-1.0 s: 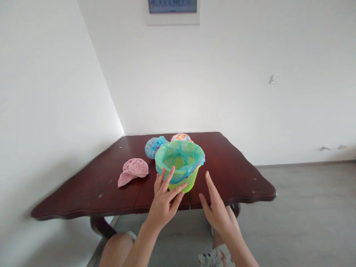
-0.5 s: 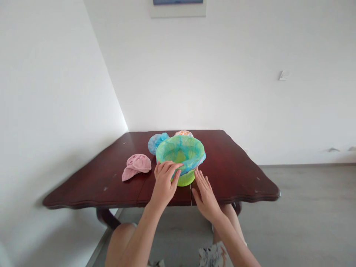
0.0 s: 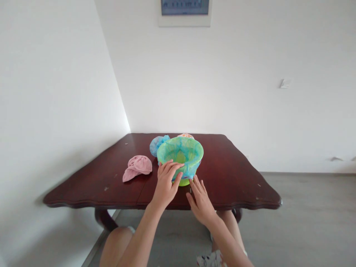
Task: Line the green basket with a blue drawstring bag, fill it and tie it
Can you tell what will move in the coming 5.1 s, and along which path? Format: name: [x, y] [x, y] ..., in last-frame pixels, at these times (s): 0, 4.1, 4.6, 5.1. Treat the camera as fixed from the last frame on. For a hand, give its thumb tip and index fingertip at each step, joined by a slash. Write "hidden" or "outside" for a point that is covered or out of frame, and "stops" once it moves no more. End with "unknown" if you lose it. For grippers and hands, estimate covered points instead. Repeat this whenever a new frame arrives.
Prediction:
crumpled white and orange bag: [186, 136] [170, 227] [198, 217] [186, 158]
right hand: [190, 193]/[189, 176] [170, 247]/[170, 224] [198, 217]/[197, 206] [189, 145]/[187, 147]

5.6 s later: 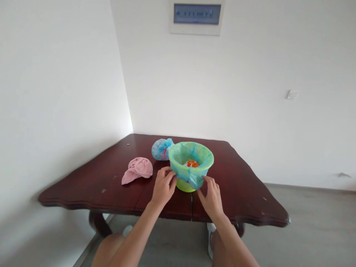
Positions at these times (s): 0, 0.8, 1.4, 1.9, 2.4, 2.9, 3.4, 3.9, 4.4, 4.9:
green plastic basket: [190, 168] [193, 187] [198, 190] [200, 178] stops
blue drawstring bag: [190, 163] [195, 167] [205, 173] [205, 166] [198, 151] [196, 154] [197, 155] [202, 151] [197, 154] [193, 163]
left hand: [174, 177]/[176, 175] [179, 170]/[171, 173] [191, 178]/[183, 181] [188, 159]/[179, 160] [189, 134]/[180, 137] [167, 152]/[170, 140] [166, 150]/[162, 144] [171, 113]/[173, 122] [198, 116]/[194, 105] [206, 148]/[207, 147]
right hand: [202, 188]/[201, 180] [212, 170]/[218, 179] [233, 176]/[235, 183] [224, 155]/[228, 165] [217, 134]/[214, 135] [216, 157]/[220, 151] [228, 149]/[231, 156] [236, 123]/[235, 109] [202, 129]/[215, 111] [192, 151]/[184, 134]

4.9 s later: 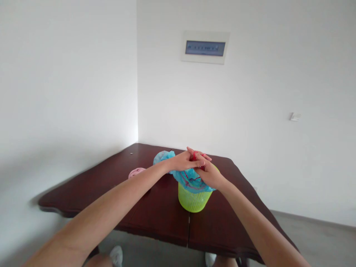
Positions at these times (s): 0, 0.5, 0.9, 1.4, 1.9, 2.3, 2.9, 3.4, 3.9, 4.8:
blue drawstring bag: [193, 179] [195, 185] [193, 183] [193, 186] [192, 182] [196, 186] [197, 182] [196, 191] [197, 188] [192, 186]
left hand: [206, 165]/[208, 163] [206, 164]/[200, 169] [198, 158]/[194, 170] [197, 157]/[198, 174] [186, 153]/[198, 161] [200, 169]/[201, 163] [188, 188]/[200, 155] [189, 158]/[202, 163] [197, 191]/[187, 192] [184, 156]/[189, 164]
right hand: [193, 166]/[186, 149] [192, 171]/[188, 156] [200, 160]/[200, 157] [199, 159]/[200, 162] [200, 183]/[196, 183] [199, 174]/[198, 174] [196, 175]/[197, 186] [197, 181]/[197, 183] [212, 172]/[210, 184] [187, 195]/[182, 185]

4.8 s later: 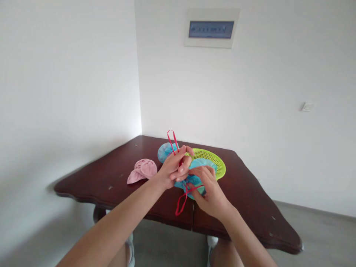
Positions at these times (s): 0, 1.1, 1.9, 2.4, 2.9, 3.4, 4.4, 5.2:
blue drawstring bag: [197, 176] [197, 183] [200, 177] [199, 183] [202, 177] [200, 171] [201, 174] [215, 143]
left hand: [188, 146]/[193, 154] [203, 172]/[202, 171] [198, 169]/[206, 174] [192, 165]/[198, 173] [194, 172]/[198, 179] [207, 209]/[227, 198] [191, 188]/[185, 188] [198, 179]/[191, 170]
right hand: [191, 184]/[186, 175] [198, 172]/[199, 179] [199, 181]/[198, 182] [213, 188]/[215, 183] [198, 194]/[201, 185] [202, 187]/[197, 185] [222, 175]/[216, 176] [216, 136]/[220, 123]

